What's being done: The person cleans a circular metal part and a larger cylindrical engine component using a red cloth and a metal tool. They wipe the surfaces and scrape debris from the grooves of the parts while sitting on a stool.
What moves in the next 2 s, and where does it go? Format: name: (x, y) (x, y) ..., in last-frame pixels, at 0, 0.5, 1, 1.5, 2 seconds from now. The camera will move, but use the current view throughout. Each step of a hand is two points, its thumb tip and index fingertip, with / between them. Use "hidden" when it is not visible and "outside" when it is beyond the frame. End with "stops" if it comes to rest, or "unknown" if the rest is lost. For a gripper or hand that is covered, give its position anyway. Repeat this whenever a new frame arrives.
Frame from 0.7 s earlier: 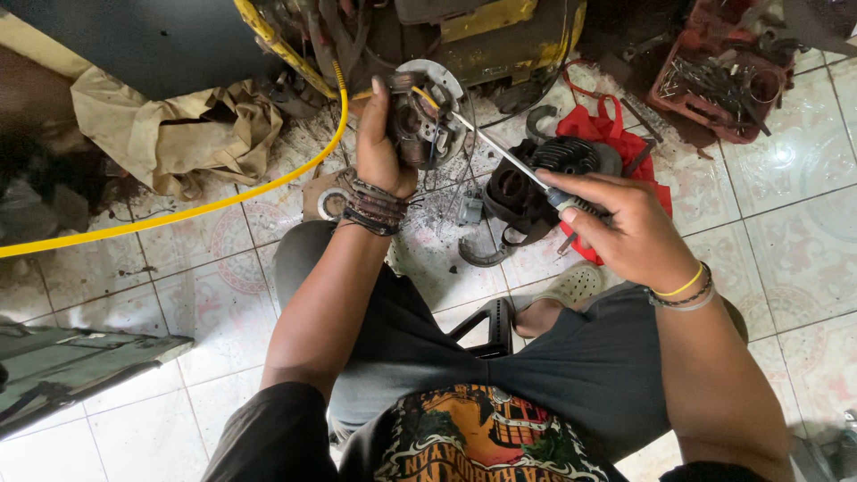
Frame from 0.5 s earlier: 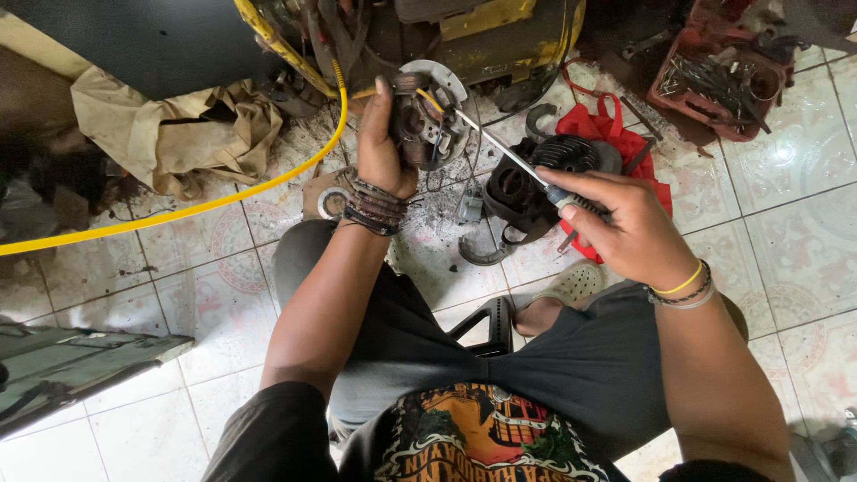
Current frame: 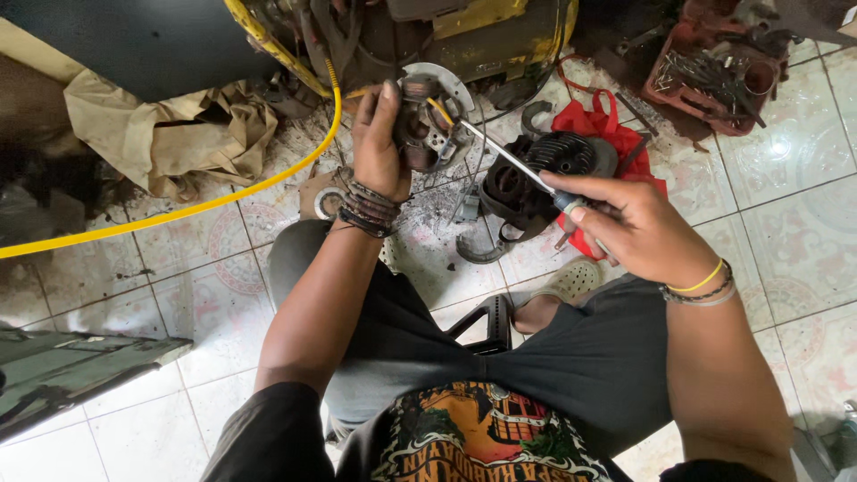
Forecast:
left hand: (392, 94)/(403, 101) (387, 96)/(408, 103) (397, 105)/(406, 116) (389, 106)/(401, 115) (354, 100)/(382, 86)
right hand: (576, 219)/(547, 182) (565, 224)/(536, 184) (574, 232)/(543, 193) (555, 234)/(526, 195) (574, 244)/(538, 204)

